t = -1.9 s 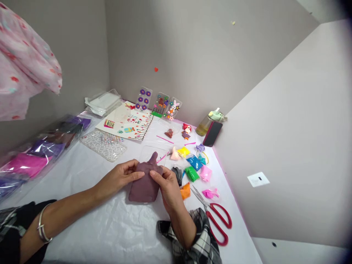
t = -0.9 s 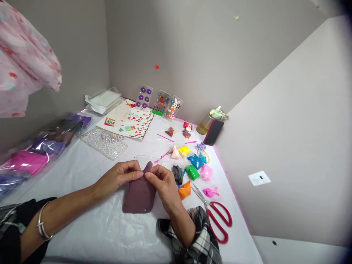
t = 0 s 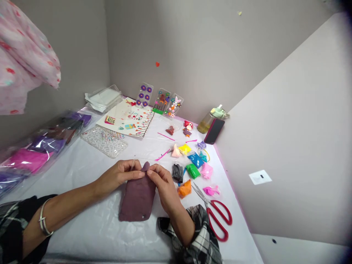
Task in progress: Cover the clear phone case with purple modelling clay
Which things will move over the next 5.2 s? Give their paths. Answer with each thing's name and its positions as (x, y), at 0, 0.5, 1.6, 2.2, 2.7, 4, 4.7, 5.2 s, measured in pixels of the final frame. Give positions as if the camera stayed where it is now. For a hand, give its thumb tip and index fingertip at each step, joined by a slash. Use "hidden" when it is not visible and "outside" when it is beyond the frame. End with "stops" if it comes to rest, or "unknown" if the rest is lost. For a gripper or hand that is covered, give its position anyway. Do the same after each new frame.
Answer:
clear phone case with purple clay: (139, 192) (137, 195) (128, 196) (129, 200) (125, 204) (129, 197) stops
left hand: (146, 172)/(137, 177) (146, 169)/(139, 176) (145, 169)/(141, 176) (145, 171)/(142, 175) (146, 170)/(142, 177) (146, 169)/(140, 174) (148, 174)/(145, 178) (144, 168)/(144, 174)

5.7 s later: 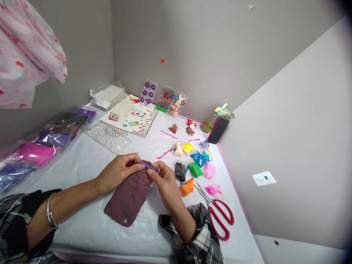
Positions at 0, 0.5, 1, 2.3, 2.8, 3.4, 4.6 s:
left hand: (147, 165)/(140, 171) (147, 163)/(140, 170) (149, 166)/(145, 169) (145, 165)/(149, 165) (146, 161)/(147, 164) (144, 166)/(147, 167) (142, 165)/(144, 168)

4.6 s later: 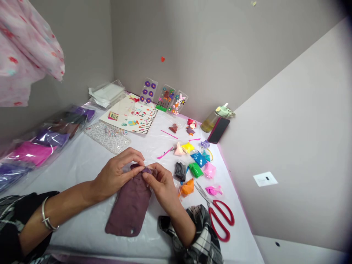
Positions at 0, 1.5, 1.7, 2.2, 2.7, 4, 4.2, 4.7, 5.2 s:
clear phone case with purple clay: (131, 201) (136, 201) (135, 201) (132, 200) (134, 200) (137, 195) (138, 195) (137, 197) (137, 198)
left hand: (141, 166)/(143, 168) (147, 169)/(144, 173) (147, 169)/(145, 172) (147, 167)/(145, 172) (146, 167)/(146, 171) (141, 155)/(143, 170) (144, 163)/(142, 172) (143, 164)/(146, 164) (142, 158)/(144, 160)
right hand: (142, 173)/(144, 175) (147, 169)/(148, 174) (148, 169)/(148, 175) (151, 166)/(147, 176) (151, 165)/(148, 176) (155, 164)/(153, 174) (156, 164)/(153, 174) (154, 165)/(151, 176) (154, 165)/(151, 176)

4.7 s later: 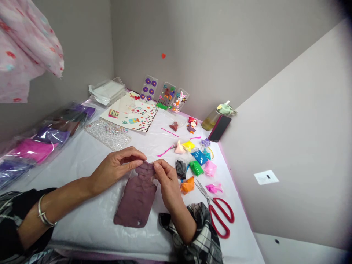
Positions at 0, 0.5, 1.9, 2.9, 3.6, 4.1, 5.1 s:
clear phone case with purple clay: (137, 194) (138, 195) (133, 200) (137, 204) (140, 205) (141, 204) (146, 200)
left hand: (143, 161)/(147, 162) (143, 155)/(144, 158) (146, 159)/(140, 172) (145, 165)/(138, 171) (147, 168)/(142, 174) (147, 166)/(141, 173) (146, 169)/(144, 170)
right hand: (155, 162)/(152, 173) (155, 162)/(152, 173) (149, 166)/(148, 177) (148, 167)/(147, 178) (146, 169)/(147, 175) stops

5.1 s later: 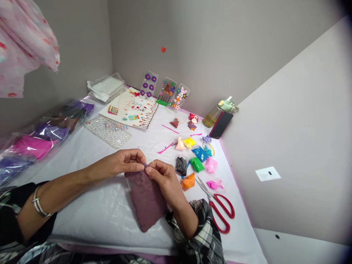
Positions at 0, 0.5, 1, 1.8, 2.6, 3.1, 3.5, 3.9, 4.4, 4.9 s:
clear phone case with purple clay: (146, 197) (141, 161) (156, 154) (161, 153) stops
left hand: (146, 166)/(144, 167) (131, 138)/(133, 131) (138, 144)/(136, 137) (141, 153)/(137, 156) (142, 152)/(141, 155) (142, 154)/(140, 155) (141, 149)/(138, 157) (143, 160)/(141, 157) (143, 156)/(144, 157) (141, 152)/(140, 156)
right hand: (144, 168)/(149, 176) (154, 161)/(156, 154) (143, 169)/(141, 164) (148, 164)/(148, 160) (148, 165)/(149, 161) (149, 164)/(148, 160) (149, 165)/(148, 162) (151, 163)/(149, 162) (154, 162)/(154, 167) (153, 164)/(159, 171)

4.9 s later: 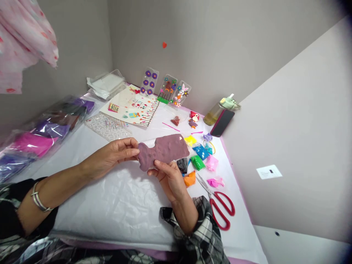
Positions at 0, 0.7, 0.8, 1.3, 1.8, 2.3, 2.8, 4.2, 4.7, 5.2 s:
clear phone case with purple clay: (163, 151) (163, 151) (163, 151) (163, 151) (162, 151) (162, 150) (161, 150) (157, 153) stops
left hand: (142, 149)/(140, 153) (141, 148)/(141, 153) (142, 147)/(140, 152) (142, 147)/(141, 153) (139, 146)/(140, 153) (138, 143)/(140, 152) (137, 141)/(140, 154) (143, 159)/(140, 159) (145, 162)/(144, 158) (144, 160)/(139, 163)
right hand: (154, 161)/(159, 169) (154, 161)/(156, 167) (154, 161)/(158, 170) (154, 161)/(157, 167) (153, 161)/(152, 167) (151, 162)/(149, 166) (150, 163)/(148, 166) (143, 166)/(143, 162) (143, 166)/(142, 164) (141, 168)/(141, 167)

